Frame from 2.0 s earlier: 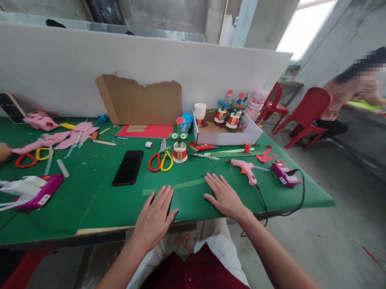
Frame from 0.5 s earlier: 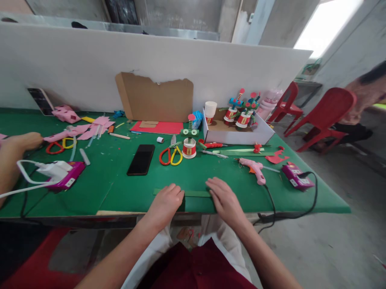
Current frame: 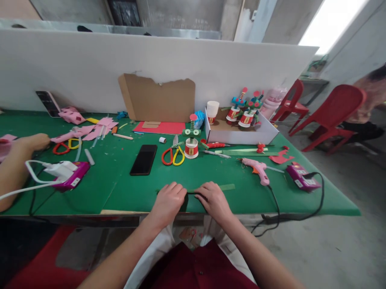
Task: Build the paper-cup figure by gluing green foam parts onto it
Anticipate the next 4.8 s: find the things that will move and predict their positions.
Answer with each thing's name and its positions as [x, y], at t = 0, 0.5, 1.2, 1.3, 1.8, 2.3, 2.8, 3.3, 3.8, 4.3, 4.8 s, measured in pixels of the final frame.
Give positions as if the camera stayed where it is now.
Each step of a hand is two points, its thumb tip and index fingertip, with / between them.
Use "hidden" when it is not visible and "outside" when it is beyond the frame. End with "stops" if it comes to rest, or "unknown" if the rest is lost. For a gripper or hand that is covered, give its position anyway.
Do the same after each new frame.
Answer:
left hand: [182, 193]/[182, 199] [188, 191]/[188, 197] [187, 189]/[184, 193] [187, 189]/[184, 192] [187, 188]/[184, 191] [187, 188]/[185, 190] [191, 192]/[194, 193] [193, 196]/[193, 198] [194, 198]/[203, 189] stops
right hand: [195, 194]/[193, 194] [197, 190]/[198, 193] [199, 188]/[202, 192] [199, 189]/[202, 191] [199, 187]/[202, 191] [199, 188]/[203, 190] [198, 188]/[202, 190] [208, 186]/[212, 190] [217, 187]/[219, 190] [224, 186]/[228, 190] [226, 187]/[229, 190]

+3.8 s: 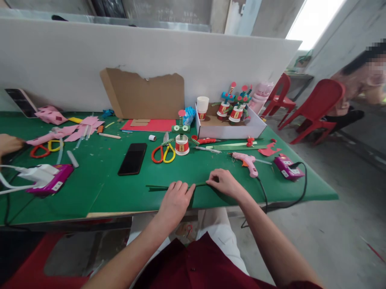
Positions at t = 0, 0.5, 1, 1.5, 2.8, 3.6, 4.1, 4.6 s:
green paper strip: [186, 186] [186, 186] [186, 186] [185, 185] [186, 185] [182, 175] [188, 178] [188, 187]
left hand: [186, 194]/[194, 185] [186, 194]/[194, 185] [186, 194]/[194, 186] [187, 194]/[194, 185] [187, 193]/[195, 185] [179, 177]/[179, 183] [184, 178]/[184, 183] [191, 187]/[187, 189]
right hand: [208, 181]/[210, 184] [215, 180]/[219, 184] [217, 181]/[220, 184] [220, 180]/[223, 184] [222, 180]/[225, 184] [229, 163]/[229, 162] [193, 168]/[192, 172] [195, 174]/[199, 180]

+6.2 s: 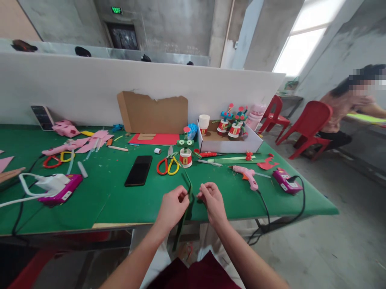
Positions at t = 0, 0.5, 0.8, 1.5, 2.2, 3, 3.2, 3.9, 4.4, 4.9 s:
green paper strip: [0, 0] [189, 200] [191, 202] [190, 199] [194, 193] [188, 192] [184, 193] [189, 194] stops
left hand: [188, 196]/[187, 200] [186, 195]/[185, 200] [190, 197]/[187, 201] [173, 208]/[165, 212] [175, 190]/[181, 178] [168, 203]/[160, 187] [167, 204]/[158, 188] [166, 205]/[157, 188] [166, 206]/[157, 189] [167, 205]/[160, 187]
right hand: [200, 183]/[202, 187] [190, 194]/[196, 198] [191, 193]/[195, 192] [207, 183]/[209, 185] [218, 187]/[228, 200] [220, 192]/[229, 204] [215, 189]/[211, 182] [210, 211]/[212, 190] [218, 156]/[217, 158] [200, 150]/[198, 148]

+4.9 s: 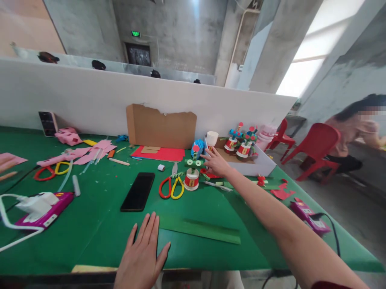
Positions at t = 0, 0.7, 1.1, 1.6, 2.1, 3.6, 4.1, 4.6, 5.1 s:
green paper strip: [196, 228] [196, 228] [196, 228] [193, 227] [197, 225] [220, 239] [207, 223] [211, 221] [210, 222]
small white roll: [161, 167] [161, 167] [161, 167] [161, 167] hidden [196, 245] [214, 240] [218, 266] [217, 276]
left hand: [167, 242]/[160, 216] [166, 241]/[160, 216] [162, 211]/[160, 192] [160, 168]/[161, 166] [159, 177]/[170, 171] [186, 241]/[194, 244] [205, 236]/[211, 240] [213, 258]/[216, 266] [208, 254]/[216, 260]
right hand: [207, 171]/[204, 168] [217, 165]/[216, 166] [208, 215]/[202, 215] [181, 254]/[180, 225] [180, 249]/[182, 221] [265, 278]/[254, 273] outside/[216, 277] [224, 279]/[220, 284] [219, 267]/[219, 253]

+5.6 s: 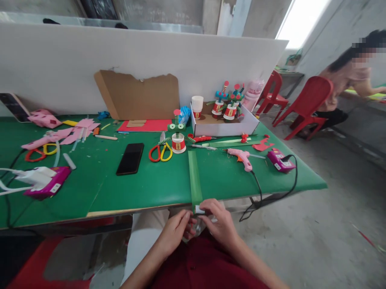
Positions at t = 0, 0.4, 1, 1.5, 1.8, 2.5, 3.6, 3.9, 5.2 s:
green paper strip: [195, 178] [191, 180] [193, 165] [163, 102] [167, 107] [159, 110] [140, 129] [152, 138] [161, 142]
small white roll: [200, 210] [199, 213] [203, 199] [175, 137] [176, 139] [173, 143] stops
red and yellow scissors: [161, 149] [161, 149] [161, 149] [161, 149] [161, 149] [161, 149] [164, 151] [162, 153] [156, 179]
left hand: [193, 213]/[195, 219] [199, 210]/[200, 216] [198, 198]/[202, 206] [174, 137]/[176, 139] [170, 141]/[175, 143] [171, 138]/[170, 143] [165, 152]/[161, 149] [158, 158]/[157, 150] [158, 185]/[157, 196]
right hand: [202, 213]/[198, 210] [202, 217]/[197, 214] [204, 205]/[201, 190] [174, 138]/[176, 134] [175, 140]/[178, 137] [172, 142]/[177, 140] [174, 139]/[175, 137] [172, 141]/[174, 139] [175, 140]/[174, 137]

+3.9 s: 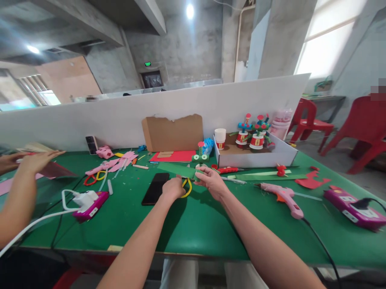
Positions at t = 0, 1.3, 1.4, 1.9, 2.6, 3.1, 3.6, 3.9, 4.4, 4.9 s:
green paper strip: [176, 169] [183, 174] [183, 175] [180, 180] [169, 210] [169, 210] [169, 210] [190, 191] [191, 186] [191, 186]
small white roll: [197, 174] [197, 174] [196, 175] [195, 180] [206, 169] [202, 172] [200, 173] [202, 172] stops
red and yellow scissors: [184, 185] [175, 215] [176, 213] [179, 206] [174, 213] [152, 226] [149, 238] [176, 203] [178, 196] [173, 195]
left hand: [180, 190]/[180, 182] [178, 224]/[175, 239] [178, 218]/[175, 239] [182, 217]/[177, 229] [180, 234]/[175, 240] [143, 239]/[151, 223] [136, 253]/[146, 239] [169, 211]/[170, 207] [176, 199]/[175, 197] [169, 198]/[170, 192]
right hand: [195, 173]/[196, 170] [198, 172]/[197, 168] [197, 173]/[196, 169] [194, 179]/[194, 175] [207, 167]/[205, 166] [203, 168]/[201, 167] [201, 171]/[200, 169] [203, 169]/[201, 168] [204, 167]/[204, 167] [203, 166]/[203, 166]

